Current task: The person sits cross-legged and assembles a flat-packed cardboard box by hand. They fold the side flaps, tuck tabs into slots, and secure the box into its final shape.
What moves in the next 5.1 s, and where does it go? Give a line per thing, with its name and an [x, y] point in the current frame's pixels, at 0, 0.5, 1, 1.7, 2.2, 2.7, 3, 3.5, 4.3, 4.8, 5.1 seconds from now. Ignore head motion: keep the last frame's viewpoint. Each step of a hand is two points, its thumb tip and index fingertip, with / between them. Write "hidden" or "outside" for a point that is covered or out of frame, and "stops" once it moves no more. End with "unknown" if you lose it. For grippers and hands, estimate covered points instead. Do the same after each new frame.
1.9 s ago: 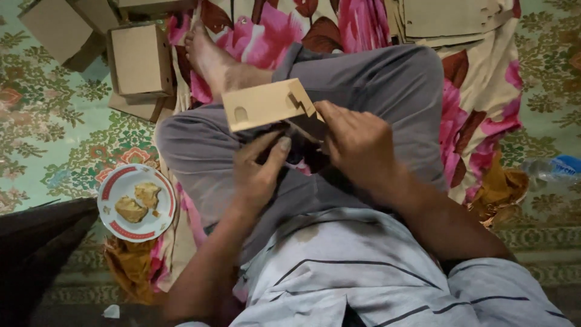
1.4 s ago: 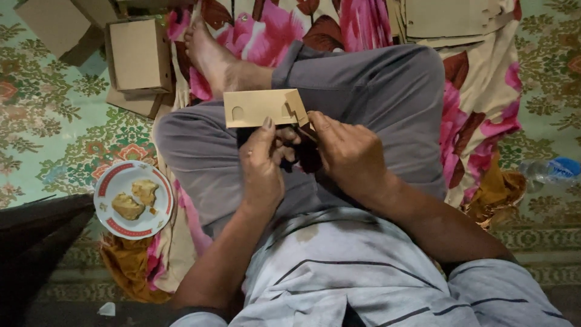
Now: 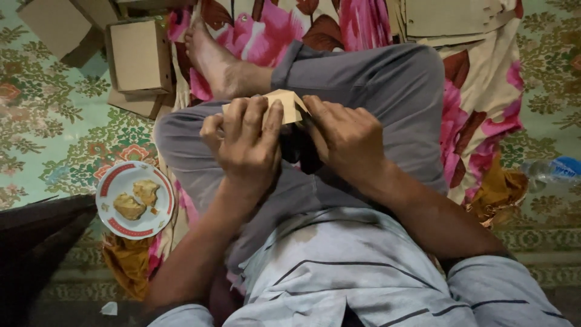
brown cardboard box with hinged lid: [280, 114] [284, 111] [285, 110] [282, 120] [300, 136] [310, 122] [293, 121] [270, 131] [290, 88] [310, 107] [319, 108]
left hand: [270, 116]/[281, 106] [271, 111]/[278, 102] [270, 106]/[275, 99] [284, 136]/[293, 127] [321, 196]/[320, 185] [354, 214]/[362, 205] [325, 156]/[322, 144] [289, 145]/[303, 154] [296, 89]/[288, 120] [314, 121]/[313, 133] [334, 134]/[338, 125]
right hand: [310, 117]/[303, 98] [313, 117]/[309, 105] [304, 125]/[301, 121] [323, 146]/[323, 117] [342, 135]/[335, 116] [354, 110]/[349, 82] [345, 125]/[340, 99] [321, 164]/[317, 145] [299, 172]/[301, 127] [351, 134]/[350, 123] [349, 134]/[348, 117]

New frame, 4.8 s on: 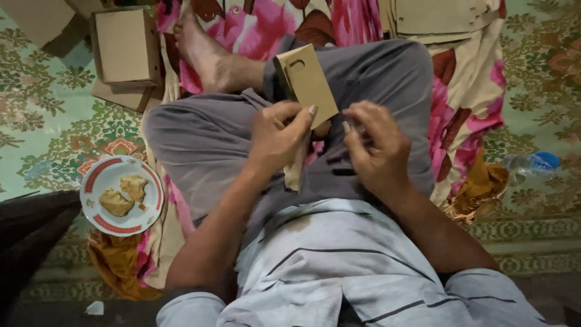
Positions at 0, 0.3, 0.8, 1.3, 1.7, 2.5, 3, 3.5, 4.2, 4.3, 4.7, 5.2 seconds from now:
brown cardboard box with hinged lid: [305, 98] [314, 98] [304, 108] [301, 115] [303, 109] [295, 102] [305, 98] [310, 99] [314, 94] [312, 95] [289, 108] [292, 106]
left hand: [309, 112]/[307, 124] [328, 125]/[332, 116] [330, 135]/[337, 126] [318, 134]/[325, 119] [319, 125]/[324, 122] [313, 122]/[317, 122] [317, 127]/[317, 119] [324, 144]/[311, 117] [305, 149]/[314, 138] [295, 151]/[313, 140] [293, 155]/[312, 162] [282, 177]/[286, 140]
right hand: [346, 124]/[345, 113] [344, 125]/[343, 108] [332, 127]/[341, 104] [322, 134]/[327, 117] [331, 110]/[330, 107] [327, 102]/[320, 99] [337, 96]/[330, 90] [340, 85]/[338, 81] [360, 59]/[355, 56] [364, 62]/[358, 60] [351, 100]/[347, 103] [345, 96]/[343, 97]

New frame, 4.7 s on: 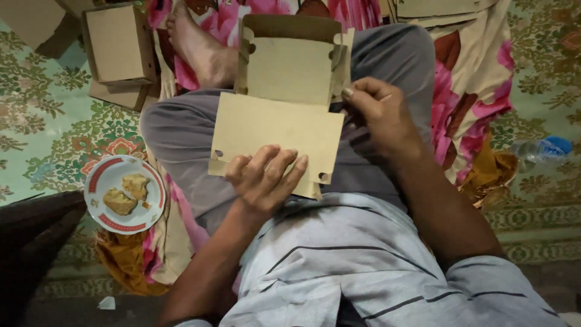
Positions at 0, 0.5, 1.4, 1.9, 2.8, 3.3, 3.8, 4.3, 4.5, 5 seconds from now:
brown cardboard box with hinged lid: [285, 104] [288, 101] [284, 94] [278, 94] stops
left hand: [290, 152]/[309, 159] [281, 174]/[283, 137] [281, 118]/[282, 107] [286, 118]/[293, 114] [286, 119]/[292, 115] [289, 118]/[295, 109] [291, 118]/[290, 112] stops
right hand: [349, 92]/[346, 95] [343, 89]/[341, 90] [323, 101]/[320, 106] [315, 104]/[315, 109] [305, 110]/[301, 113] [313, 111]/[314, 108] [312, 106]/[307, 105] [310, 109]/[307, 107] stops

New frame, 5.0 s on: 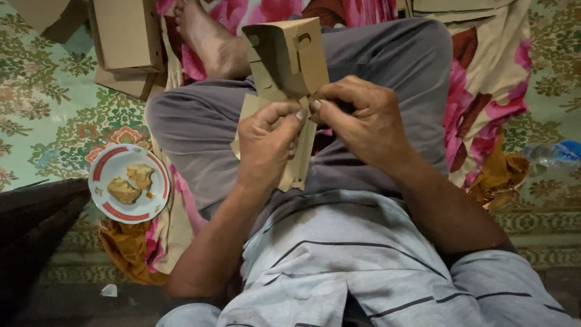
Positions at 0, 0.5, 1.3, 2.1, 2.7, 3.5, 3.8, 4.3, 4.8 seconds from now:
brown cardboard box with hinged lid: [285, 89] [283, 90] [274, 81] [288, 90] [286, 87] [276, 86] [284, 72] [325, 89] [304, 83]
left hand: [300, 113]/[302, 107] [298, 121]/[307, 111] [300, 104]/[308, 100] [317, 121]/[317, 123] [307, 105]/[310, 120] [320, 97]/[312, 128] [320, 116]/[324, 121] [292, 129]/[295, 147] [267, 128]/[265, 113]
right hand: [319, 101]/[316, 98] [320, 103]/[313, 93] [323, 105]/[312, 98] [325, 96]/[328, 73] [324, 94]/[329, 67] [322, 100]/[327, 71] [362, 81]/[352, 66] [444, 39]/[389, 48] [348, 102]/[350, 64]

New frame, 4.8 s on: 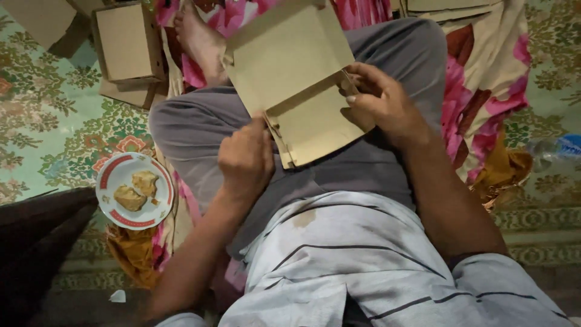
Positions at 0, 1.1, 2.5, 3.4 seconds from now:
brown cardboard box with hinged lid: [300, 87] [292, 64] [299, 69] [295, 80]
left hand: [265, 132]/[262, 118] [266, 128]/[267, 122] [278, 133]/[282, 126] [279, 127]/[264, 114]
right hand: [344, 103]/[344, 67] [340, 91]/[356, 53] [286, 125]/[287, 126] [292, 136]/[292, 142]

